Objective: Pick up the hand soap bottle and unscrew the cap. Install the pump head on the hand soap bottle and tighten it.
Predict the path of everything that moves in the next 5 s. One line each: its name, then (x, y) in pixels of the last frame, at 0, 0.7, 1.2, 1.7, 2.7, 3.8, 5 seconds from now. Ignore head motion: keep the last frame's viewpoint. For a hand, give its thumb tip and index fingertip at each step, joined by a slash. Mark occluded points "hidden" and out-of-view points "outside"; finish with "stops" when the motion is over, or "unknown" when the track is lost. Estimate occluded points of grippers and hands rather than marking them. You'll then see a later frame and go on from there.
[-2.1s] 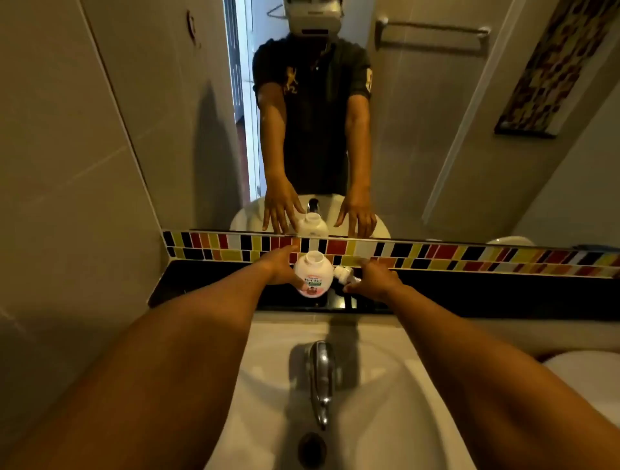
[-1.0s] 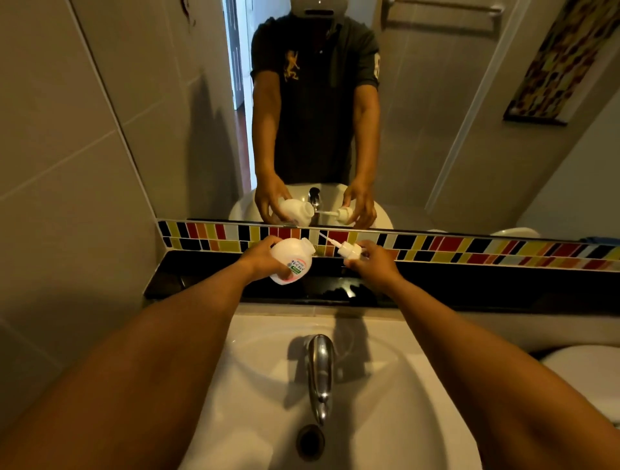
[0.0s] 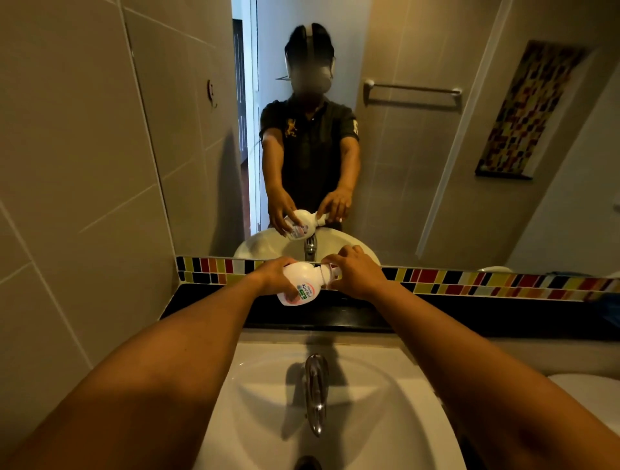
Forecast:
white hand soap bottle with pink label: (300, 283) (303, 282) (303, 293) (305, 289) (314, 279) (314, 275) (315, 272)
white soap pump head: (332, 274) (341, 282) (343, 288) (338, 270) (348, 249) (348, 245) (349, 241)
left hand: (297, 299)/(298, 269) (298, 295)/(307, 266) (298, 302)/(306, 281) (302, 298)/(305, 279) (314, 284)/(312, 270) (314, 279)/(311, 266) (315, 277)/(312, 263)
right hand: (325, 288)/(324, 260) (324, 272)/(333, 282) (324, 278)/(333, 283) (340, 272)/(332, 269) (332, 251)/(334, 259) stops

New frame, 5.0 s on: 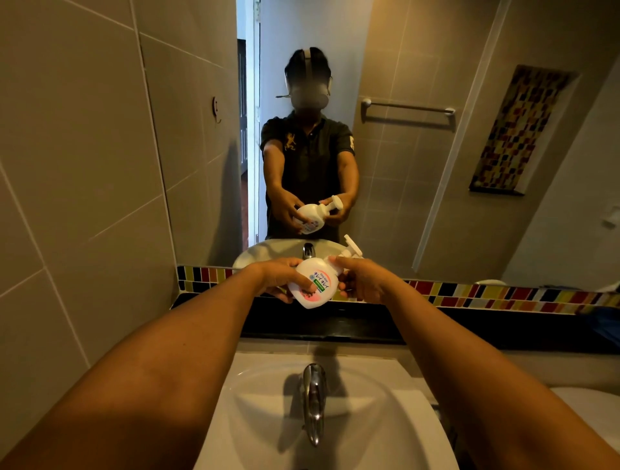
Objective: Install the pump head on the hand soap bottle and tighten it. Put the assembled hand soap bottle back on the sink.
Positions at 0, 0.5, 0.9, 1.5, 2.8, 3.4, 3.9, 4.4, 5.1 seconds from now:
white hand soap bottle with pink label: (314, 282) (315, 280) (316, 277) (329, 274) (317, 287) (314, 301) stops
white soap pump head: (347, 252) (349, 251) (351, 250) (362, 243) (328, 251) (320, 275) stops
left hand: (314, 287)/(311, 273) (315, 285)/(313, 271) (316, 282)/(314, 267) (328, 265)/(325, 270) (318, 290)/(312, 280) (310, 313)/(306, 291) stops
right hand: (330, 259)/(330, 272) (330, 254)/(331, 269) (335, 255)/(335, 264) (339, 239)/(339, 253) (321, 295)/(324, 288) (320, 312)/(323, 294) (316, 309)/(324, 286) (315, 275)/(315, 260) (308, 278)/(318, 262)

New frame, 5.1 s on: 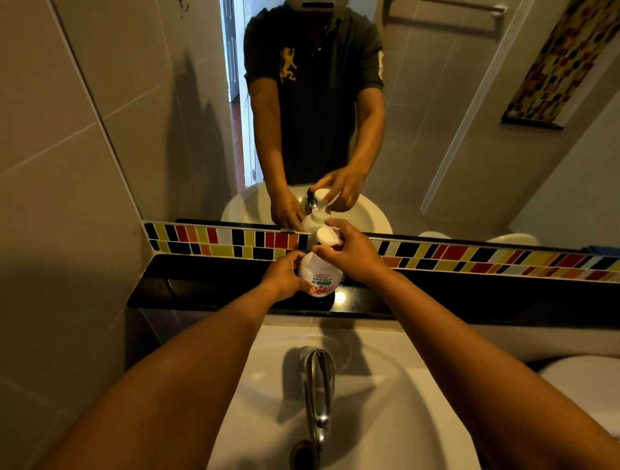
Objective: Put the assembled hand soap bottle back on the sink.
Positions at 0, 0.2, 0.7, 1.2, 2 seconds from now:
right hand: (314, 247)/(326, 224) (322, 244)/(328, 224) (316, 242)/(332, 227) (325, 248)/(330, 228) (328, 285)/(332, 263)

